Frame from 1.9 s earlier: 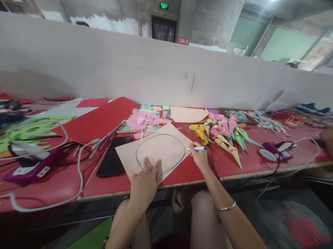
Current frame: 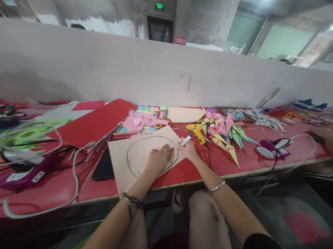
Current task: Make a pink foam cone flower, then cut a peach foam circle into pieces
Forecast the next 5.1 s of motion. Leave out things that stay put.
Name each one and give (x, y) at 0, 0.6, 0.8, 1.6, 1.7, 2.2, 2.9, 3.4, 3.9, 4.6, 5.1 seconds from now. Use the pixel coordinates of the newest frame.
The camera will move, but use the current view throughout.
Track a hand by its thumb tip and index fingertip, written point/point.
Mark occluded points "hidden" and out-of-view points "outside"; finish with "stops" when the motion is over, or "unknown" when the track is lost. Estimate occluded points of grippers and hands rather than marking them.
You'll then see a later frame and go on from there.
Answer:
peach foam sheet with a drawn circle: (151, 156) (151, 156) (151, 156) (151, 156) (151, 156) (152, 158) (161, 158) (165, 159) (166, 160) stops
white and blue marker: (186, 141) (186, 143) (187, 145) (194, 149) (192, 149) (188, 153) (188, 152) (188, 153) (187, 158) (158, 157) (153, 154)
left hand: (169, 154)/(174, 149) (169, 154)/(173, 149) (170, 154)/(172, 149) (169, 154)/(173, 150) (167, 154)/(172, 149) (125, 171)/(135, 169) (157, 178)/(156, 172) (136, 168)/(139, 162) (140, 179)/(138, 166) (139, 182)/(139, 166) (140, 182)/(138, 165)
right hand: (177, 143)/(182, 147) (179, 146)/(183, 150) (179, 148)/(184, 152) (182, 146)/(185, 152) (179, 149)/(181, 152) (178, 151)/(178, 152) (180, 148)/(179, 150) (181, 148)/(180, 150) (178, 157)/(177, 158) (151, 157)/(154, 160) (146, 154)/(152, 157)

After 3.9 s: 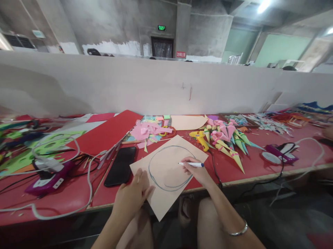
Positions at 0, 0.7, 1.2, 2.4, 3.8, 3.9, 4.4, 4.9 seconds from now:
white and blue marker: (191, 164) (164, 163) (159, 161) (167, 147) (182, 145) (183, 145) (195, 157) (189, 183)
left hand: (148, 184)/(145, 173) (147, 188)/(146, 172) (148, 188)/(146, 172) (148, 188)/(147, 172) (148, 187)/(147, 172) (148, 187)/(147, 171) (150, 168)/(159, 155) (151, 171)/(173, 159)
right hand: (184, 163)/(182, 164) (158, 163)/(161, 166) (154, 161)/(158, 163) (163, 146)/(167, 149) (180, 143)/(182, 146) (181, 143)/(183, 145) (191, 154)/(190, 156) (183, 171)/(183, 183)

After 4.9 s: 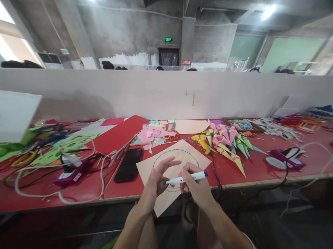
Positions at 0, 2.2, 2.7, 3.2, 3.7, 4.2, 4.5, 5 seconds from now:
white and blue marker: (186, 178) (179, 211) (176, 211) (174, 212) (149, 146) (152, 147) (150, 148) (148, 150)
left hand: (154, 166)/(174, 158) (170, 202)/(178, 205) unknown
right hand: (181, 168)/(182, 179) (187, 217)/(186, 208) unknown

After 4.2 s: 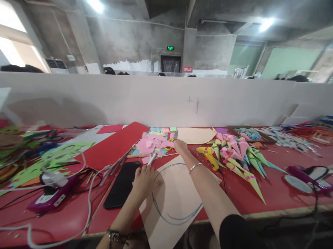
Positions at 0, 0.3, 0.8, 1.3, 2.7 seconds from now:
peach foam sheet with a drawn circle: (177, 192) (177, 192) (180, 198) (182, 199) (177, 199)
scissors with yellow and red handles: (170, 145) (170, 145) hidden hidden (159, 105)
left hand: (158, 180)/(154, 177) (158, 182)/(155, 179) (156, 186)/(155, 182) (157, 186)/(158, 182) (150, 187)/(151, 188)

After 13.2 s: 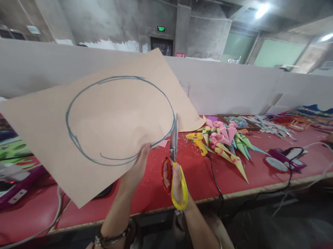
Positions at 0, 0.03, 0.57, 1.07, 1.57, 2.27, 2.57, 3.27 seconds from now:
peach foam sheet with a drawn circle: (120, 120) (119, 118) (121, 109) (123, 109) (131, 106) (119, 104) (124, 107) (131, 108)
left hand: (148, 143)/(156, 149) (147, 143)/(155, 148) (131, 140)/(133, 137) (142, 143)/(147, 145) (141, 142)/(150, 147) (132, 139)/(137, 139) (130, 142)/(136, 149) (133, 143)/(140, 152)

